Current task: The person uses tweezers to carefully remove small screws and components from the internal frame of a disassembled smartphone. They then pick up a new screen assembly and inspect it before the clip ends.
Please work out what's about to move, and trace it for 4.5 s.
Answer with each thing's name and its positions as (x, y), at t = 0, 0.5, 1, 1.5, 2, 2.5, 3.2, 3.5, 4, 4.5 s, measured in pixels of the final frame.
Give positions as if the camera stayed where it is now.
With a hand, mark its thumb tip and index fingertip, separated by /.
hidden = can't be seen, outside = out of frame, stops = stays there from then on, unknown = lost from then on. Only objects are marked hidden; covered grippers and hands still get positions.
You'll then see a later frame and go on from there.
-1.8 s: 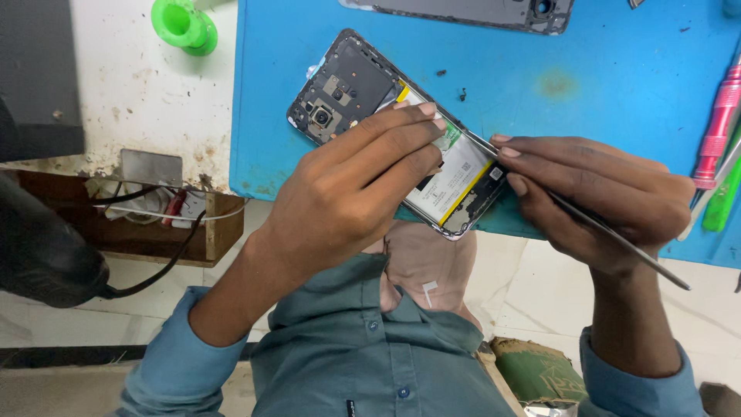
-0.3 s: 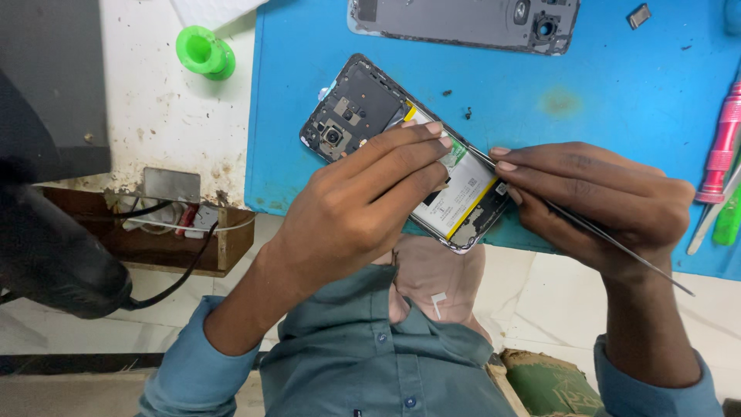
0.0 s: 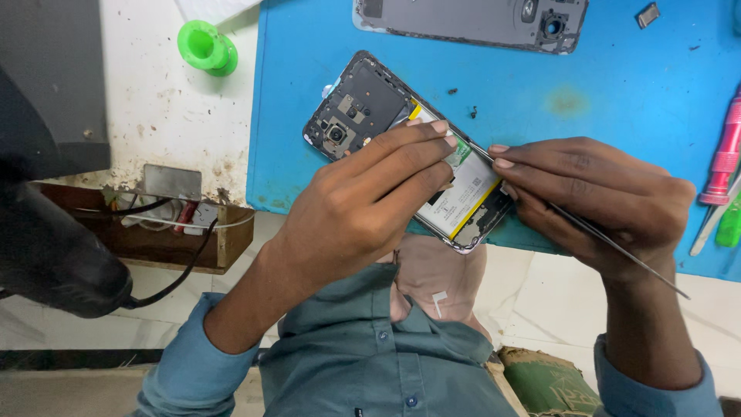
metal tweezers: (577, 220) (576, 226) (576, 217) (567, 223) (615, 232) (583, 240) (579, 210) (575, 205) (553, 220) (565, 228)
left hand: (416, 195)/(439, 170) (419, 193)/(441, 170) (416, 192)/(438, 171) (438, 144)/(449, 129) (461, 153)/(472, 121) (440, 148)/(452, 128) (408, 173)/(404, 162) (415, 172)/(408, 161) (426, 144)/(432, 135) (427, 143)/(455, 124)
right hand: (509, 190)/(506, 159) (504, 185)/(508, 160) (501, 184)/(497, 154) (505, 188)/(500, 160) (543, 174)/(554, 153) (508, 186)/(512, 170) (506, 175)/(500, 153) (500, 174)/(495, 148) (488, 188)/(486, 162) (498, 183)/(501, 161)

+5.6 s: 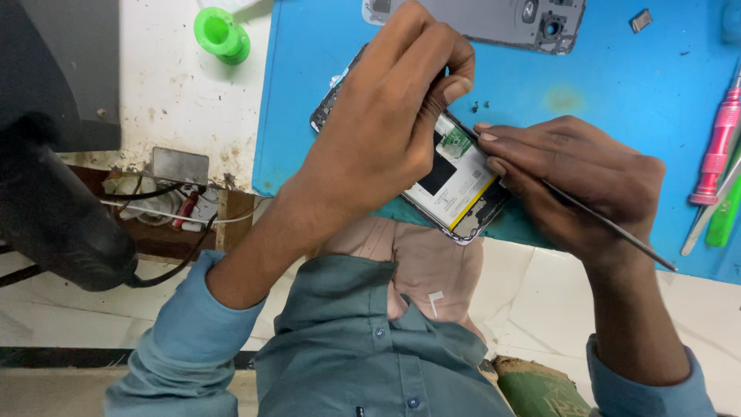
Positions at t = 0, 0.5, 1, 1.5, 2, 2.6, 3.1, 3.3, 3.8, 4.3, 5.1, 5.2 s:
metal tweezers: (567, 198) (532, 214) (581, 221) (630, 197) (578, 184) (567, 189) (582, 195) (567, 190) (566, 195) (569, 189) (552, 175) (540, 175)
left hand: (456, 78)/(450, 85) (466, 87)/(448, 88) (481, 128)/(484, 114) (382, 230)/(382, 209) (377, 267)/(370, 219) (412, 186)/(438, 154) (411, 183)/(441, 151) (413, 183)/(440, 151) (409, 180)/(439, 147) (413, 183)/(440, 150) (416, 186)/(441, 159) (417, 183)/(443, 156)
right hand: (493, 162)/(492, 140) (484, 180)/(472, 156) (512, 179)/(522, 155) (540, 179)/(548, 139) (505, 153)/(505, 121) (494, 157)/(491, 133) (500, 157)/(501, 136) (488, 151)/(487, 130) (491, 154)/(493, 134) (492, 155)/(489, 132) (480, 150)/(469, 120) (477, 154)/(465, 122)

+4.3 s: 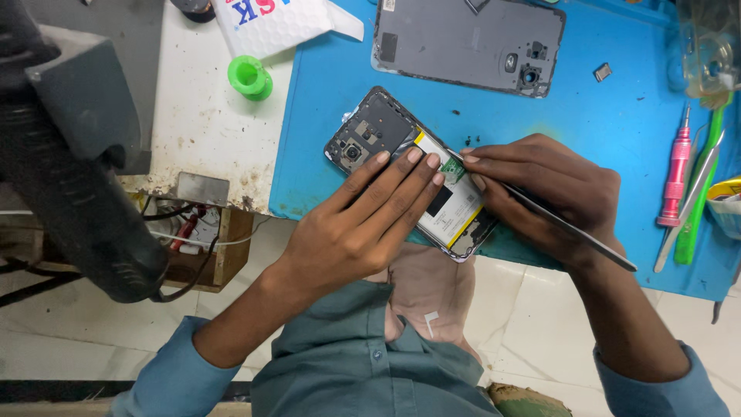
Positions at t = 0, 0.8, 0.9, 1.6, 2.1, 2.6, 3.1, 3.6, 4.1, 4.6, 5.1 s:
metal tweezers: (544, 212) (530, 200) (519, 200) (541, 208) (543, 223) (521, 195) (530, 194) (506, 161) (499, 163) (493, 168) (482, 159)
left hand: (409, 206)/(433, 177) (411, 208)/(434, 185) (412, 206)/(435, 183) (406, 148)/(436, 127) (403, 123)/(443, 96) (402, 228)/(414, 174) (399, 211)/(419, 175) (405, 214)/(424, 178) (401, 214)/(420, 175) stops
right hand: (478, 183)/(475, 163) (467, 177)/(458, 152) (465, 181)/(454, 154) (474, 179)/(471, 159) (483, 189)/(475, 166) (462, 167)/(452, 142) (463, 162)/(455, 138) (445, 139)/(431, 110) (438, 141)/(425, 112) (424, 134)/(416, 110) (427, 134)/(412, 107)

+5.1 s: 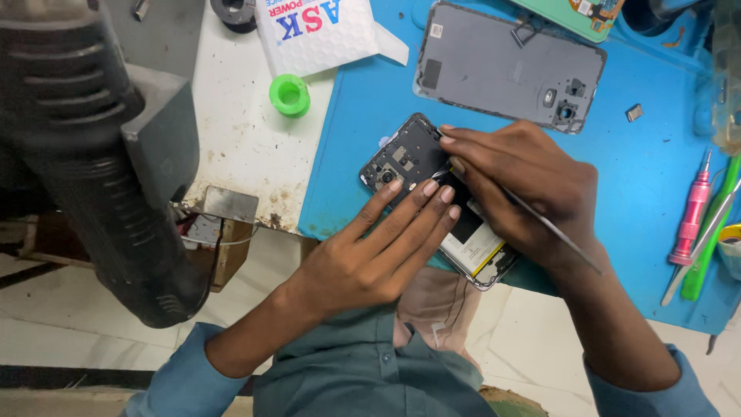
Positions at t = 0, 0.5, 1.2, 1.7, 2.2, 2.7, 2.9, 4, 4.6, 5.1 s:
metal tweezers: (519, 202) (530, 217) (624, 220) (622, 268) (593, 274) (597, 323) (556, 377) (614, 378) (583, 353) (586, 338)
opened smartphone with exposed battery: (443, 200) (443, 200) (443, 200) (443, 200) (443, 200) (443, 200) (443, 200) (460, 225) (486, 224) (489, 227)
left hand: (421, 239)/(450, 207) (419, 237)/(448, 205) (428, 194)/(442, 160) (432, 117)/(435, 111) (414, 114)/(426, 107) (444, 247)/(429, 250) (450, 349)/(474, 329) (459, 303)/(505, 220) (523, 285)/(516, 199) (487, 251)/(525, 211)
right hand: (463, 168)/(453, 142) (464, 175)/(457, 148) (585, 185)/(557, 170) (587, 224)/(571, 200) (544, 227)/(541, 200) (541, 277)/(533, 256) (497, 345)/(489, 329) (610, 332)/(597, 305) (565, 294)/(580, 280) (563, 276)/(582, 261)

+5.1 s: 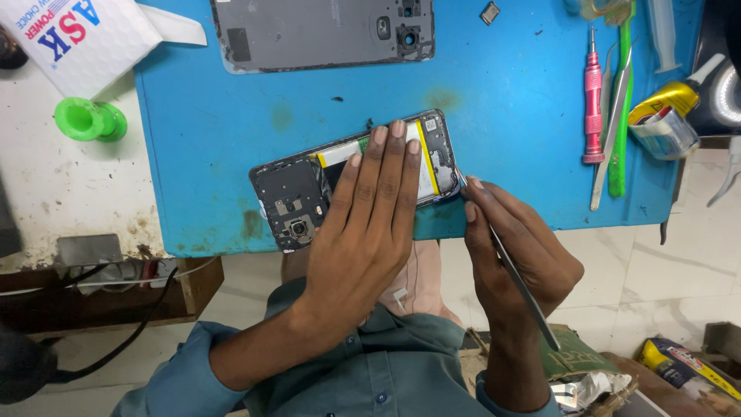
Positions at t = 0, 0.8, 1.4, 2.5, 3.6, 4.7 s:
metal tweezers: (507, 261) (497, 242) (546, 289) (505, 241) (512, 218) (526, 219)
left hand: (393, 202)/(406, 146) (394, 202)/(405, 151) (433, 262)/(445, 229) (387, 205)/(410, 149) (386, 211)/(408, 160) (416, 268)/(399, 146)
right hand: (470, 201)/(478, 179) (459, 184)/(462, 166) (495, 253)/(484, 238) (465, 179)/(470, 154) (460, 165)/(462, 141) (482, 161)/(490, 139)

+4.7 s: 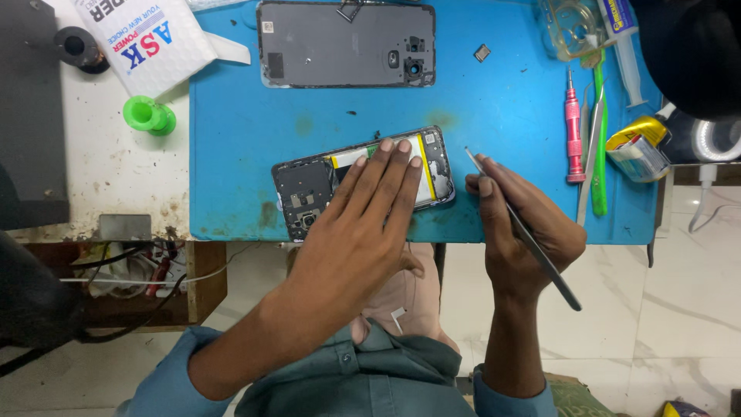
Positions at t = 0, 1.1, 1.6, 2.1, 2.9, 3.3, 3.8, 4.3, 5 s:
metal tweezers: (522, 229) (512, 242) (512, 236) (498, 218) (528, 295) (545, 246) (511, 222) (500, 234) (498, 224)
left hand: (422, 272)/(413, 160) (392, 221)/(417, 160) (390, 222)/(417, 164) (390, 223)/(418, 165) (415, 285)/(425, 253) (418, 304)/(386, 271) (392, 224)/(412, 171) stops
right hand: (484, 178)/(491, 159) (466, 193)/(475, 173) (466, 189)/(472, 167) (456, 174)/(462, 146) (474, 278)/(460, 262) (500, 207)/(507, 187) (467, 169)/(472, 151) (465, 187)/(472, 164) (461, 172)/(464, 158)

